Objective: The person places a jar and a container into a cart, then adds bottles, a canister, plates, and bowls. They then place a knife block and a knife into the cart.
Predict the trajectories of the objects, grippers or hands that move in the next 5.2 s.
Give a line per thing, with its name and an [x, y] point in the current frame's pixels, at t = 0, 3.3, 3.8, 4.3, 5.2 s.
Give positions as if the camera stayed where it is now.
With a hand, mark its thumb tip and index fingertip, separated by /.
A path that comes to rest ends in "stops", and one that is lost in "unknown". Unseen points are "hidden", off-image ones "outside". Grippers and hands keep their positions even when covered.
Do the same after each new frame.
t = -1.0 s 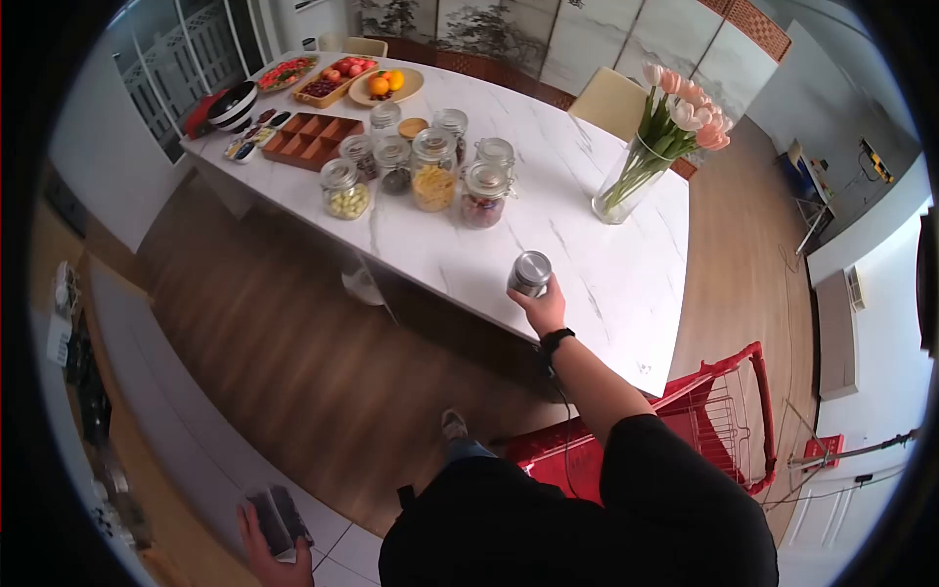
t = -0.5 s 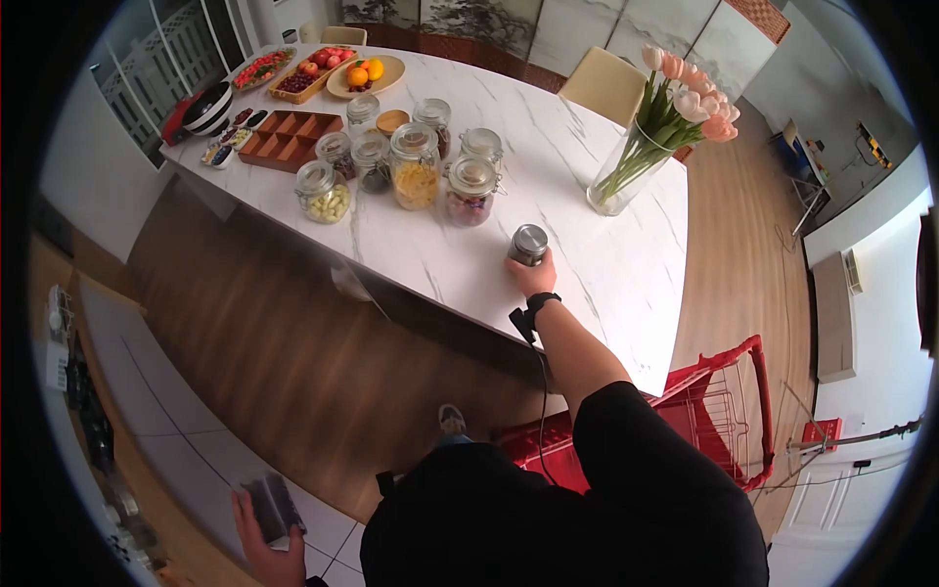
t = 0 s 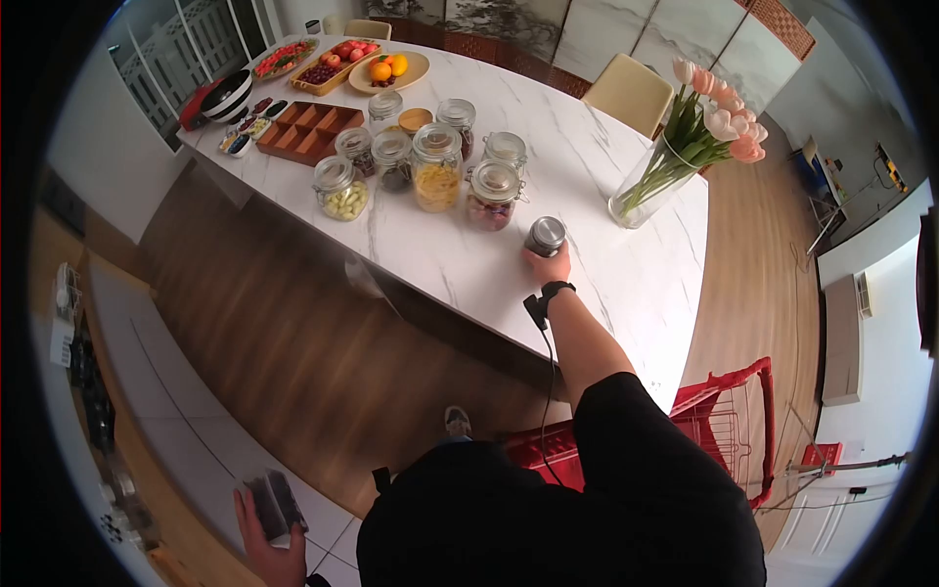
right hand: [526, 252]/[552, 239] [577, 250]/[577, 242] unknown

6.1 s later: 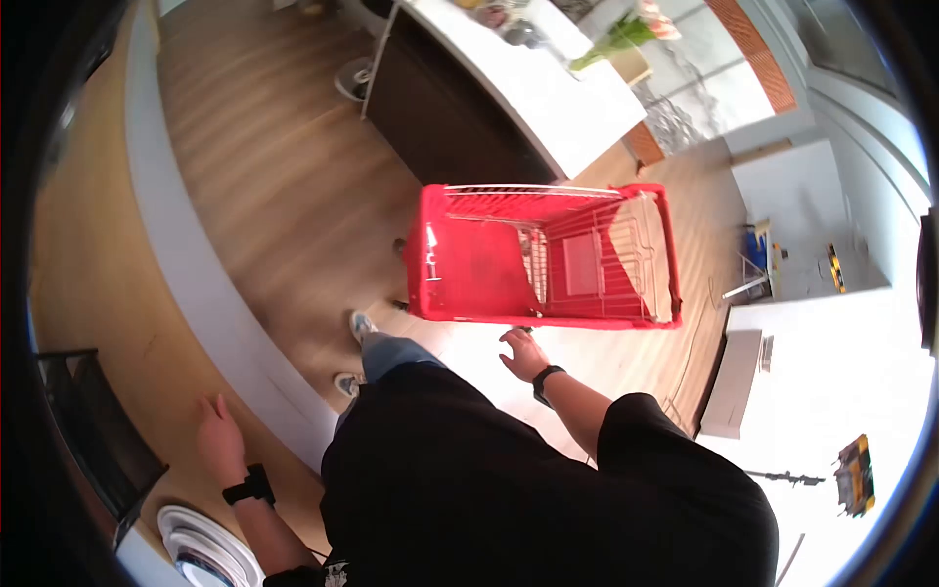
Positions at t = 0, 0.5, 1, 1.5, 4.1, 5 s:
red shopping cart: [536, 257] [536, 257] [544, 263] [541, 265] [469, 302] [469, 302]
left hand: [219, 400]/[201, 398] [216, 382]/[208, 385] [464, 311]/[446, 329] [467, 302]/[464, 312] unknown
right hand: [502, 356]/[503, 341] [619, 341]/[626, 329] [679, 261]/[688, 260] [666, 258]/[672, 265] unknown

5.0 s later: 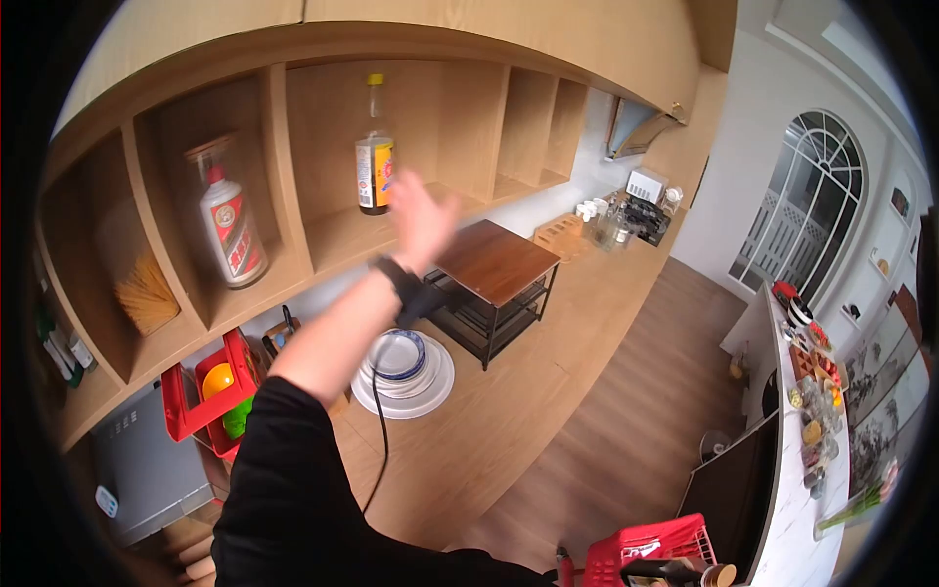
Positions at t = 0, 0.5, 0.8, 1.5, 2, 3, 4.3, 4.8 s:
dark bottle with tan cap: [675, 574] outside outside outside outside outside outside outside
bottle with yellow cap and orange label: [376, 158] [379, 153] [406, 163] [572, 514] [584, 550] [592, 570] [592, 580] [601, 586]
left hand: [459, 202]/[419, 180] [392, 163]/[360, 158] [419, 180]/[394, 167] [552, 535]/[560, 504] [568, 566]/[568, 541] outside/[581, 564] outside/[586, 574] outside/[598, 579]
right hand: outside/[688, 565] outside outside outside outside outside outside outside

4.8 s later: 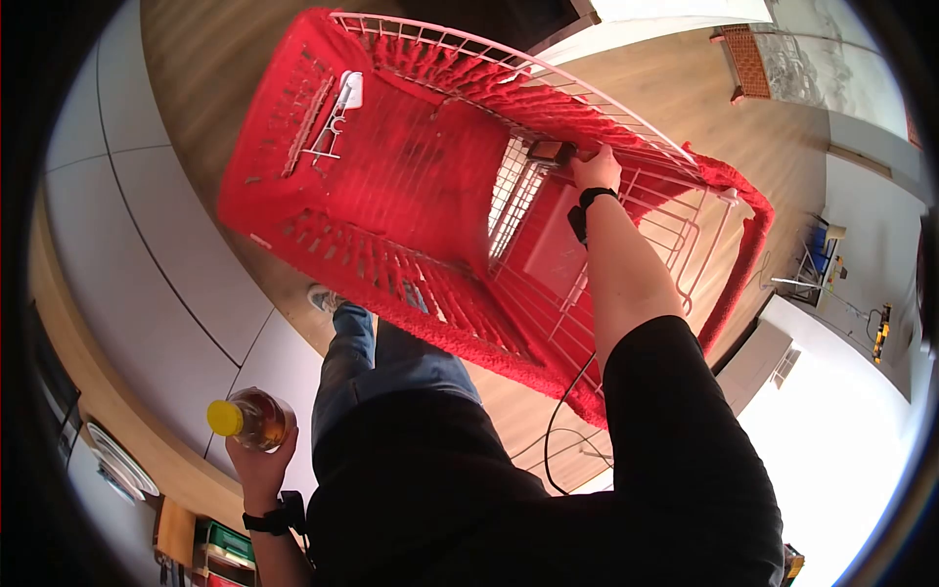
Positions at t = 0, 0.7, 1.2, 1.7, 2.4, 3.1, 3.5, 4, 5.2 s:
bottle with yellow cap and orange label: [255, 420] [360, 363] [514, 258] [545, 194] [540, 186] [541, 181] [537, 179] [546, 191] hidden
left hand: [295, 431]/[249, 398] [334, 416]/[315, 365] [296, 366]/[232, 284] [209, 473]/[185, 466] [217, 474]/[192, 469] unknown
right hand: [576, 160]/[596, 156] [430, 478]/[396, 402] [587, 329]/[624, 327] [571, 197]/[593, 197] [565, 191]/[584, 182] [565, 190]/[585, 177] [570, 186]/[583, 176] [593, 211]/[603, 188] unknown

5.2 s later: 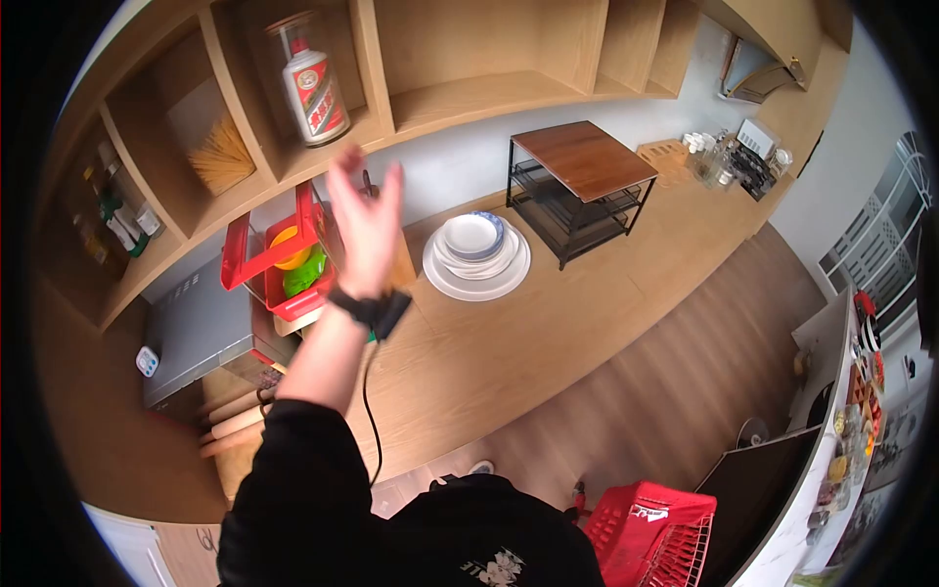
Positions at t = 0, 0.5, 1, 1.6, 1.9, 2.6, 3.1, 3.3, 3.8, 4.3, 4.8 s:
clear canister with wooden lid and white bottle inside: [311, 84] hidden hidden [509, 394] [574, 536] outside outside outside outside outside outside

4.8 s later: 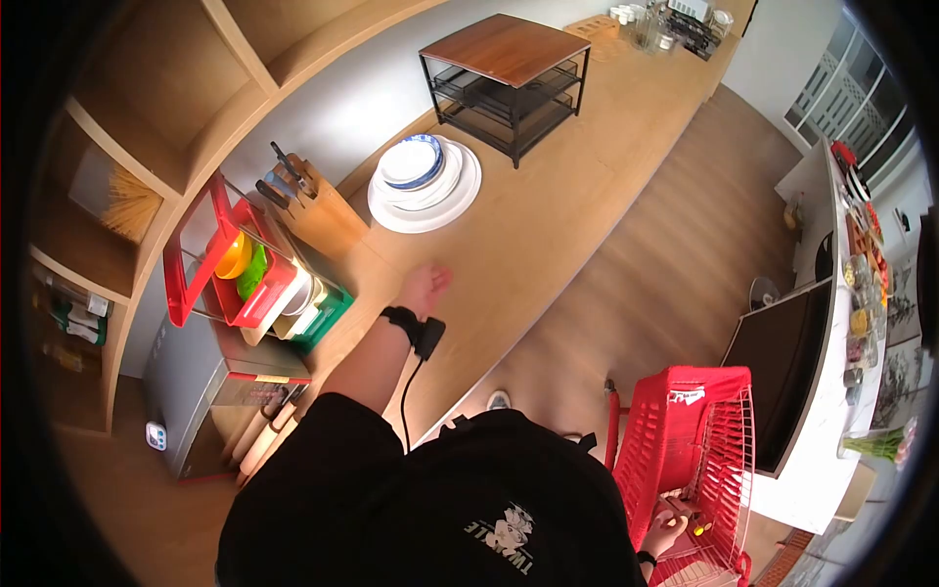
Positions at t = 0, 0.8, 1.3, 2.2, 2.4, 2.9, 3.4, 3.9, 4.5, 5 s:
stack of white and blue-rimmed plates: [424, 183] [424, 191] [425, 204] [427, 234] [427, 256] [421, 302] stops
small white plate: [408, 161] [407, 170] [406, 183] [409, 214] [406, 237] [397, 290] [393, 292] [380, 293] [720, 494] [685, 514]
left hand: [437, 264]/[443, 266] [415, 226]/[415, 221] [415, 252]/[412, 241] [413, 282]/[408, 268] [407, 304]/[404, 289] [393, 353]/[392, 341] [379, 307]/[368, 298] [355, 302]/[356, 276] [631, 445]/[656, 425] [559, 405]/[561, 401]
right hand: [666, 516]/[681, 514] [643, 507]/[657, 500] [640, 494]/[653, 484] [627, 503]/[638, 492] [626, 499]/[637, 487] [618, 490]/[628, 479] [617, 476]/[626, 465] [623, 480]/[634, 468] [699, 498]/[699, 489] [668, 522]/[668, 523]

